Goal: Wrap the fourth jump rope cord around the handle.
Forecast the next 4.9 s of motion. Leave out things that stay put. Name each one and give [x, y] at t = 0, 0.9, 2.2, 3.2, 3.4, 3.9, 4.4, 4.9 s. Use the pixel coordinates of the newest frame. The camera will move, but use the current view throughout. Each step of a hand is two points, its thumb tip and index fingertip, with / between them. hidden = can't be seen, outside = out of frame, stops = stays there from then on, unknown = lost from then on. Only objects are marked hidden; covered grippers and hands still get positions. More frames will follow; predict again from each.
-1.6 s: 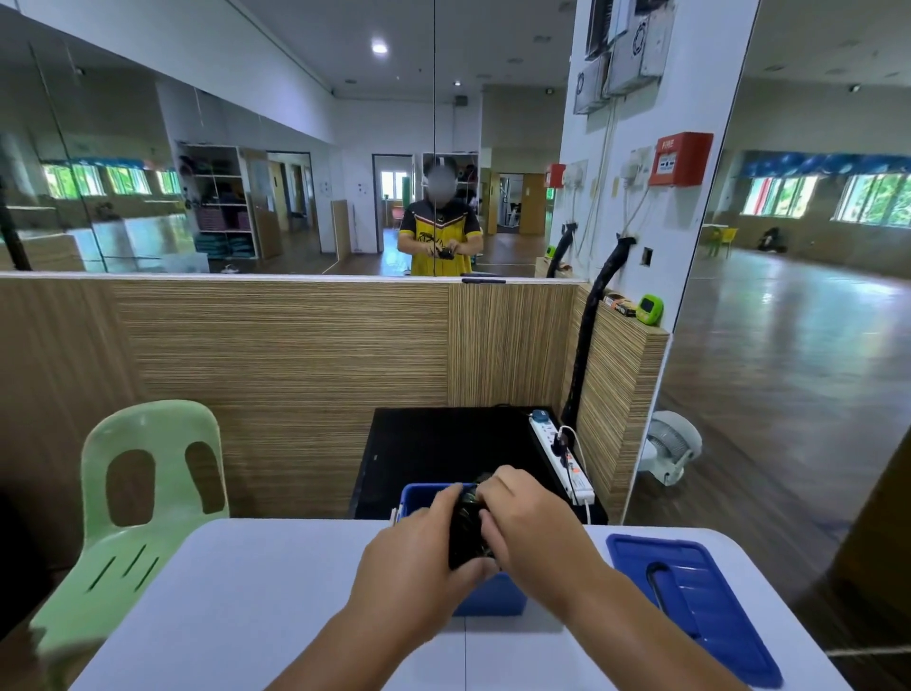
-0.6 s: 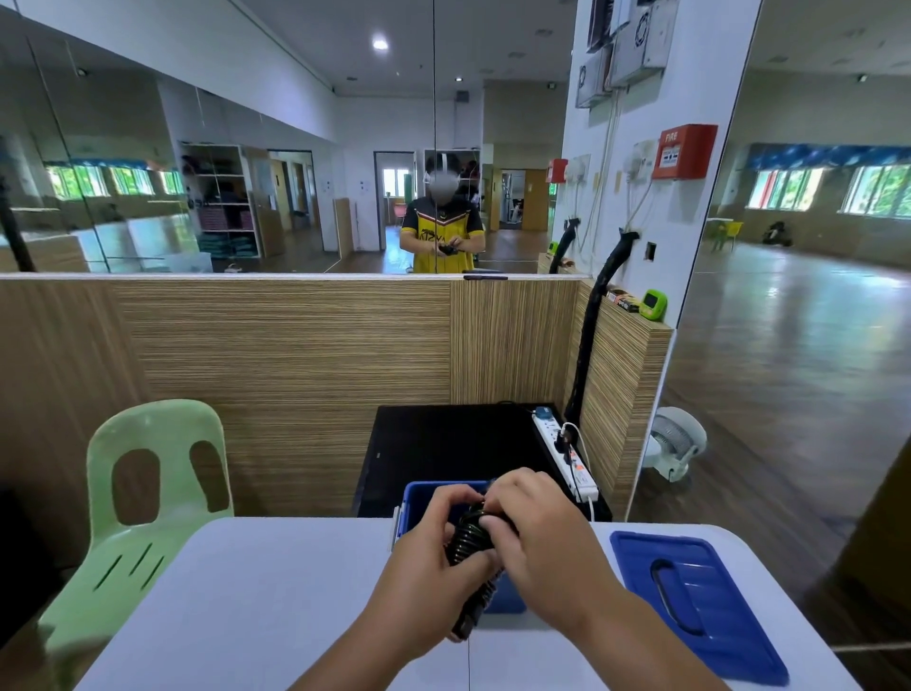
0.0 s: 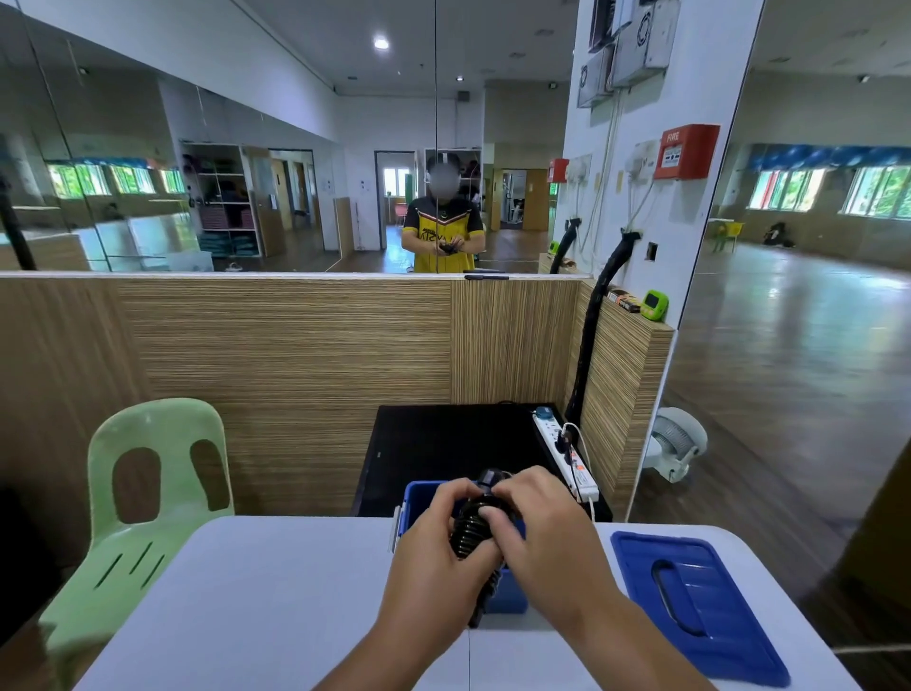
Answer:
black jump rope: [475, 541] [481, 541] [481, 563] [488, 532] [494, 535] [544, 531] [503, 523] [476, 520]
left hand: [499, 537]/[496, 493] [457, 511]/[487, 497] [500, 568]/[518, 523] [454, 504]/[467, 480] [459, 510]/[474, 495] [507, 529]/[501, 506] [416, 519]/[427, 529] [396, 531]/[390, 518]
right hand: [486, 510]/[488, 501] [496, 503]/[483, 500] [480, 526]/[479, 527] [497, 533]/[516, 504] [486, 551]/[493, 527] [532, 541]/[538, 520] [501, 539]/[506, 523] [483, 542]/[491, 530]

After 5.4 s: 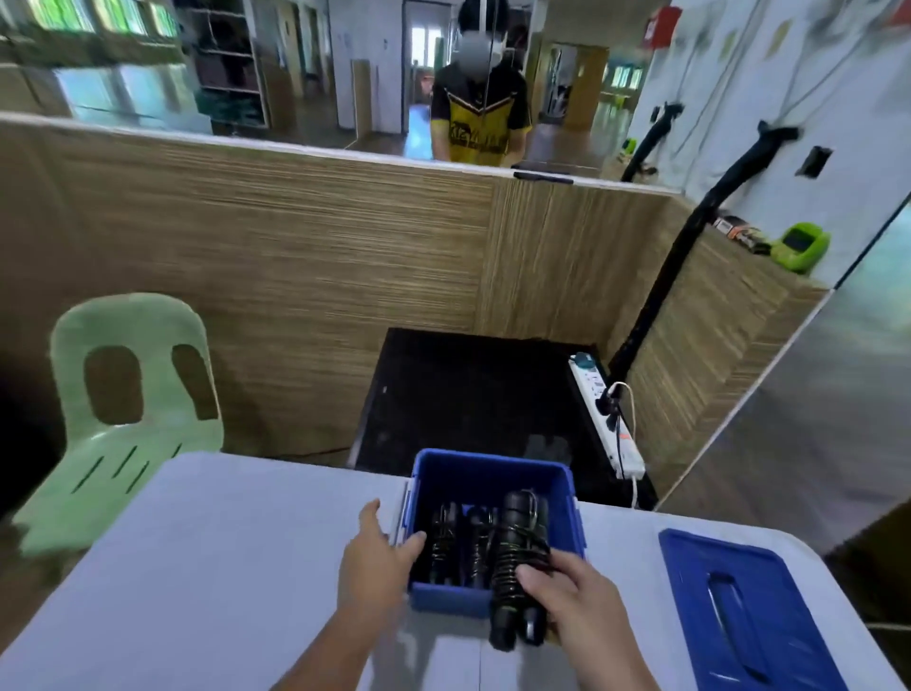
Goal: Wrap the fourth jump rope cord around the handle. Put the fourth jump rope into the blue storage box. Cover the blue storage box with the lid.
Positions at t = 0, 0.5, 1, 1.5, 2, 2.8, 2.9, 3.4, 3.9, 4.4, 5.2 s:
black jump rope: [521, 564] [487, 526] [467, 535] [457, 533] [469, 551] [469, 551] [469, 551] [469, 551] [469, 551] [469, 551] hidden
blue storage box: [492, 536] [488, 538] [489, 535] [489, 536] [487, 535] [489, 542] [491, 544] [492, 585] [495, 668] outside [505, 671]
left hand: [419, 530]/[375, 500] [415, 555]/[385, 514] [413, 561]/[389, 518] [412, 556]/[387, 515] [411, 558]/[388, 517] [412, 543]/[396, 503] [413, 543]/[399, 505] [405, 594]/[387, 557] outside/[378, 649] outside/[363, 674] [663, 614]/[658, 561]
right hand: [516, 583]/[526, 563] [478, 526]/[486, 529] [458, 541]/[474, 535] [445, 539]/[470, 540] [563, 528]/[581, 489] [577, 561]/[592, 557] [577, 563]/[592, 560] [588, 616]/[604, 617] outside outside [763, 690]/[793, 680]

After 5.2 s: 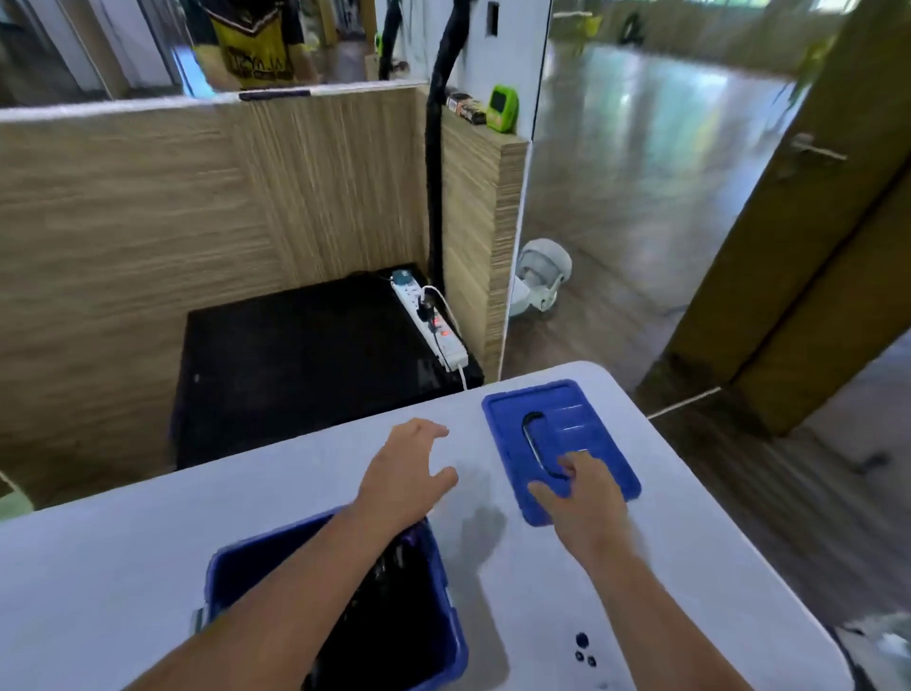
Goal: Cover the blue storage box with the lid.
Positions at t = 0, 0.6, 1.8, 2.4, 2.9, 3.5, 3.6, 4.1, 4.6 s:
blue lid with black handle: [558, 446] [556, 450] [534, 431] [423, 358] [301, 491] [341, 595] stops
left hand: [450, 465]/[445, 425] [515, 455]/[522, 411] [514, 460]/[472, 406] [377, 409]/[304, 350] [180, 617]/[137, 533] outside/[200, 646] outside/[206, 687] outside/[197, 659] outside/[192, 651]
right hand: [534, 485]/[556, 466] [544, 490]/[577, 461] [621, 447]/[611, 444] [531, 374]/[511, 360] [406, 511]/[379, 492] [452, 613]/[416, 631] [450, 615]/[417, 634] [437, 613]/[427, 570] [422, 609]/[422, 555]

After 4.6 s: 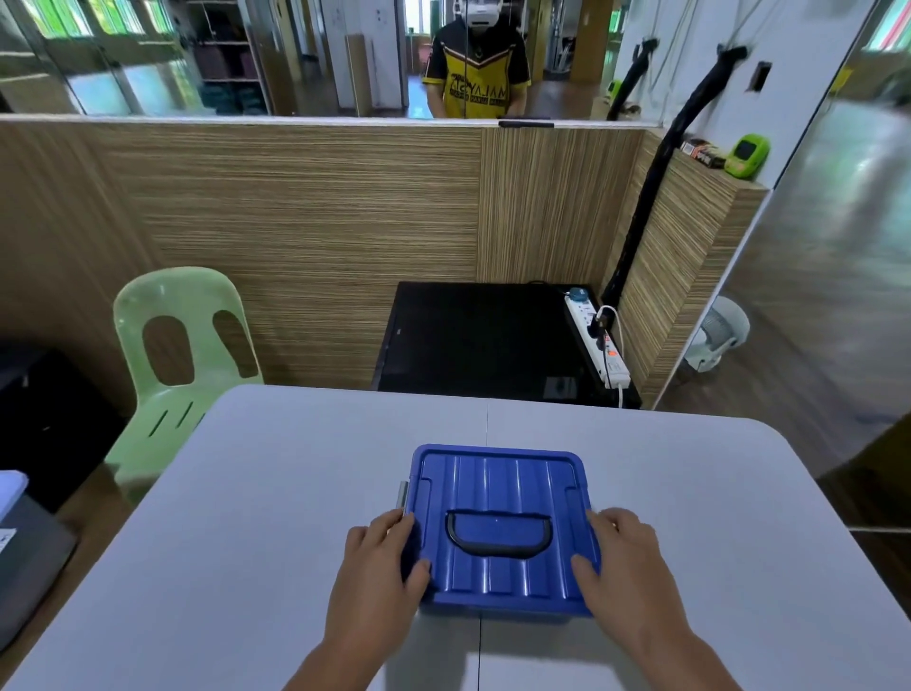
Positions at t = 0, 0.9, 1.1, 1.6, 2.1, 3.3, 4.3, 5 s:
blue storage box: [501, 549] [501, 549] [501, 549] [501, 549] [501, 549] [501, 549] [498, 547] [487, 480]
blue lid with black handle: [501, 526] [494, 526] [494, 524] [494, 523] [501, 524] [509, 525] [507, 522] [489, 447]
left hand: [424, 546]/[410, 500] [392, 521]/[409, 528] [399, 519]/[413, 526] [406, 506]/[406, 518] [425, 508]/[405, 494] [569, 582]/[558, 473] [507, 588]/[470, 499] [461, 505]/[425, 434]
right hand: [581, 550]/[584, 512] [418, 552]/[428, 473] [418, 554]/[428, 473] [418, 555]/[431, 470] [424, 543]/[440, 473] [594, 516]/[582, 520] [539, 594]/[584, 493] [515, 509]/[555, 434]

